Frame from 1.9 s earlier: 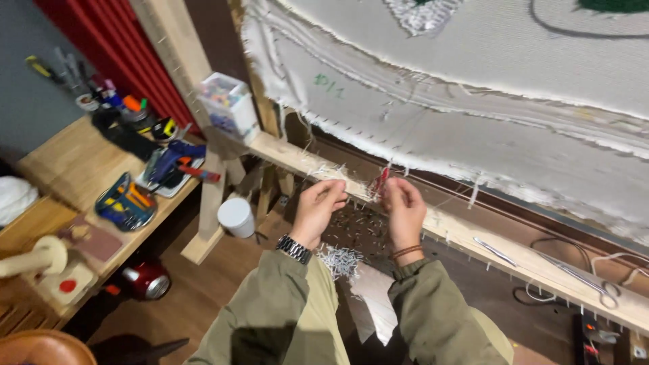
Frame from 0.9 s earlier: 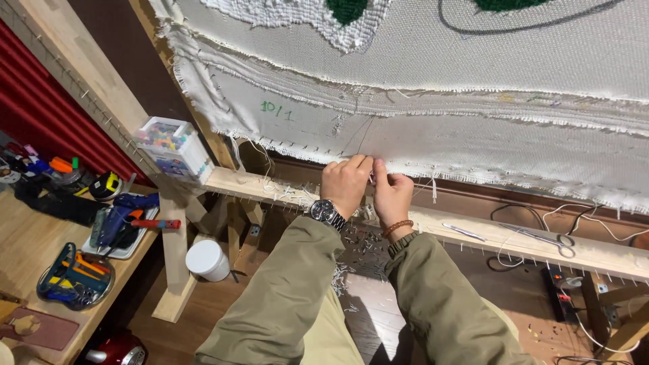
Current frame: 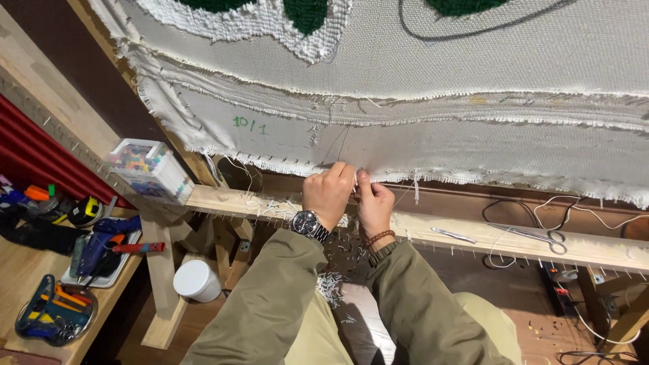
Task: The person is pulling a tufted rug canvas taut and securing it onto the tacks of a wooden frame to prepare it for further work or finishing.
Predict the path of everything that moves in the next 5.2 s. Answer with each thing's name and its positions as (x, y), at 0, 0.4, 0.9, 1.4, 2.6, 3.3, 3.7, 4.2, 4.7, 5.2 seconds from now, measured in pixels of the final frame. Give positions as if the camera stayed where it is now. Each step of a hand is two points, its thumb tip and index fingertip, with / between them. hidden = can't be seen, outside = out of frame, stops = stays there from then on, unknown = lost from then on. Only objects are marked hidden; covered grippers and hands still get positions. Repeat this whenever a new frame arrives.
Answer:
white rug canvas with green tufted lettering: (380, 86) (381, 82) (381, 86) (381, 84) (404, 23) outside outside outside outside (424, 44)
left hand: (350, 175)/(348, 178) (366, 176)/(369, 175) (364, 172)/(364, 167) (363, 172)/(372, 165) (374, 141)/(368, 92) outside outside (310, 31)/outside (361, 192)/(363, 185) (376, 184)/(377, 181)
right hand: (360, 175)/(357, 193) (364, 180)/(365, 187) (372, 169)/(368, 196) (374, 180)/(366, 196) (350, 195)/(350, 217) (379, 69)/outside (374, 71)/outside (367, 74)/outside (379, 203)/(375, 205) (386, 174)/(385, 191)

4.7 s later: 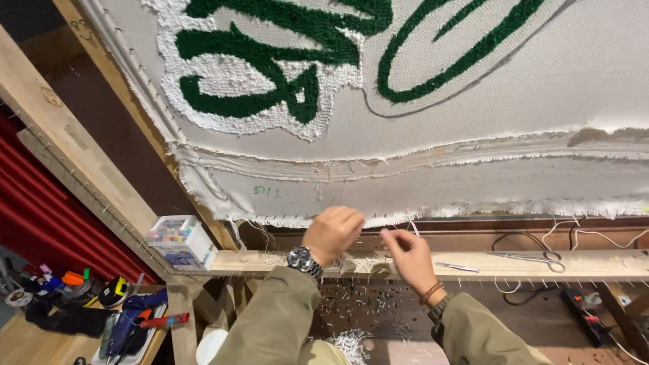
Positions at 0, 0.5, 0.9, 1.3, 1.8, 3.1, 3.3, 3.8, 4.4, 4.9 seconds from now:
white rug canvas with green tufted lettering: (375, 106) (392, 110) (395, 113) (392, 117) (387, 118) (380, 118) stops
left hand: (364, 229)/(365, 223) (376, 222)/(377, 219) (378, 221)/(378, 220) (379, 221)/(377, 220) (371, 223)/(369, 219) (350, 220)/(348, 212) (330, 222)/(329, 214) (356, 231)/(357, 227) (368, 218)/(366, 217) (366, 217)/(365, 219)
right hand: (380, 235)/(377, 238) (382, 210)/(385, 226) (388, 218)/(387, 237) (386, 223)/(380, 240) (387, 219)/(383, 237) (375, 215)/(372, 233) (373, 214)/(369, 233) (375, 214)/(374, 236) (382, 220)/(379, 242) (380, 226)/(378, 250)

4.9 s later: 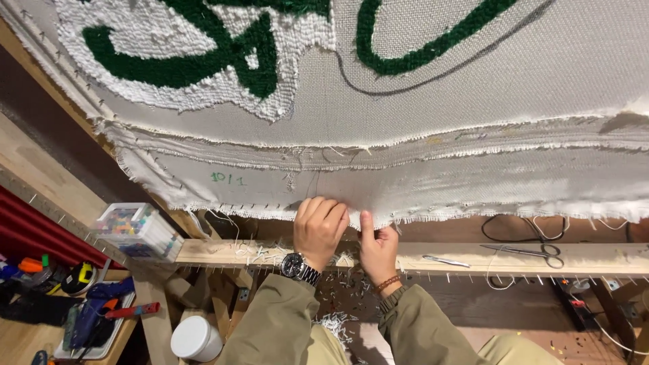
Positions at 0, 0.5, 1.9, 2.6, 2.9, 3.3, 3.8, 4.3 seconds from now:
white rug canvas with green tufted lettering: (350, 101) (346, 103) (337, 107) (338, 106) (342, 103) (347, 102) (344, 109) (345, 112)
left hand: (345, 209)/(345, 210) (351, 213)/(351, 210) (357, 209)/(357, 207) (367, 214)/(369, 210) (365, 215)/(367, 211) (365, 215)/(367, 212) stops
right hand: (362, 217)/(359, 245) (365, 218)/(359, 243) (366, 218)/(357, 236) (371, 215)/(361, 231) (373, 208)/(371, 223) (374, 203)/(372, 225) (378, 218)/(373, 240) (378, 218)/(375, 241)

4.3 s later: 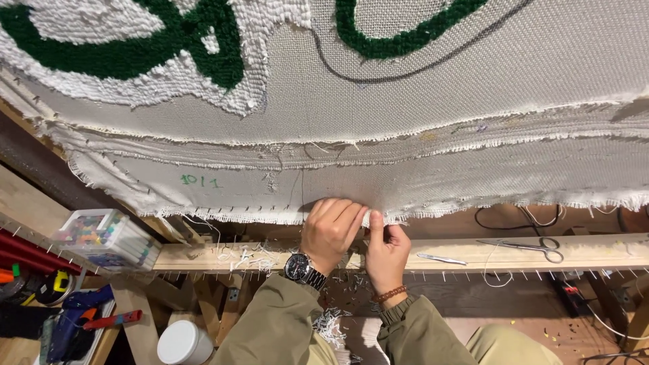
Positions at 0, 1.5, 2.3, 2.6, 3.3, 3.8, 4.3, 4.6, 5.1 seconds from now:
white rug canvas with green tufted lettering: (335, 101) (339, 94) (343, 97) (340, 96) (342, 96) (342, 97) (346, 96) stops
left hand: (364, 211)/(361, 210) (371, 217)/(374, 211) stops
right hand: (374, 216)/(371, 241) (381, 209)/(382, 217) (387, 207)/(384, 227) (386, 213)/(388, 223) (383, 208)/(386, 216) (387, 210)/(387, 221) (390, 208)/(391, 224) (394, 205)/(395, 216) (389, 201)/(391, 229)

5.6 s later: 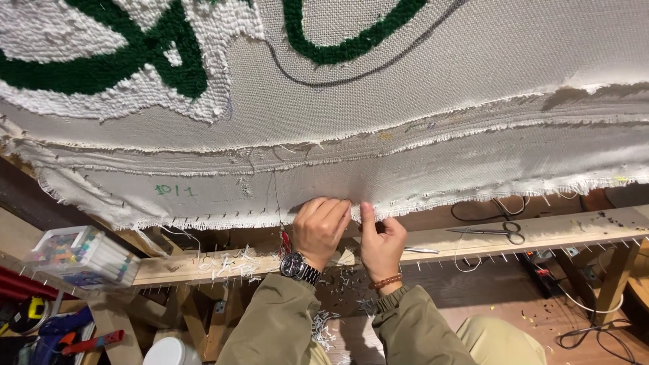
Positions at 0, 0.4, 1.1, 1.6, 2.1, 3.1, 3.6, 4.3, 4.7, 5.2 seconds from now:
left hand: (349, 210)/(349, 208) (353, 209)/(350, 208) (355, 207)/(350, 208) (356, 205)/(350, 208) (359, 204)/(349, 208) (362, 209)/(366, 204) stops
right hand: (366, 208)/(364, 234) (367, 211)/(365, 232) (364, 208)/(362, 230) (367, 207)/(364, 228) (367, 206)/(363, 227) (373, 210)/(367, 224) (367, 195)/(371, 221) (376, 210)/(369, 231) stops

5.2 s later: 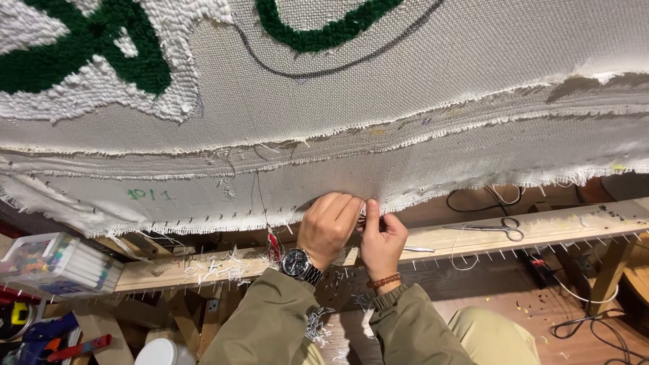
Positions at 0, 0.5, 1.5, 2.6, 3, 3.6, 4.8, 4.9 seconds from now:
white rug canvas with green tufted lettering: (304, 103) (310, 102) (313, 101) (311, 103) (309, 106) (312, 108) (316, 101) (320, 102)
left hand: (360, 205)/(360, 203) (368, 207)/(372, 200) (369, 206)/(367, 196) (371, 208)/(377, 201) (370, 209)/(376, 202) (369, 209)/(376, 201) (383, 208)/(386, 200) (384, 207)/(385, 201)
right hand: (370, 206)/(364, 227) (372, 203)/(364, 221) (383, 200)/(380, 202) (386, 209)/(385, 213) (387, 207)/(386, 209) (390, 204)/(388, 209) (397, 198)/(399, 201) (401, 191)/(405, 200)

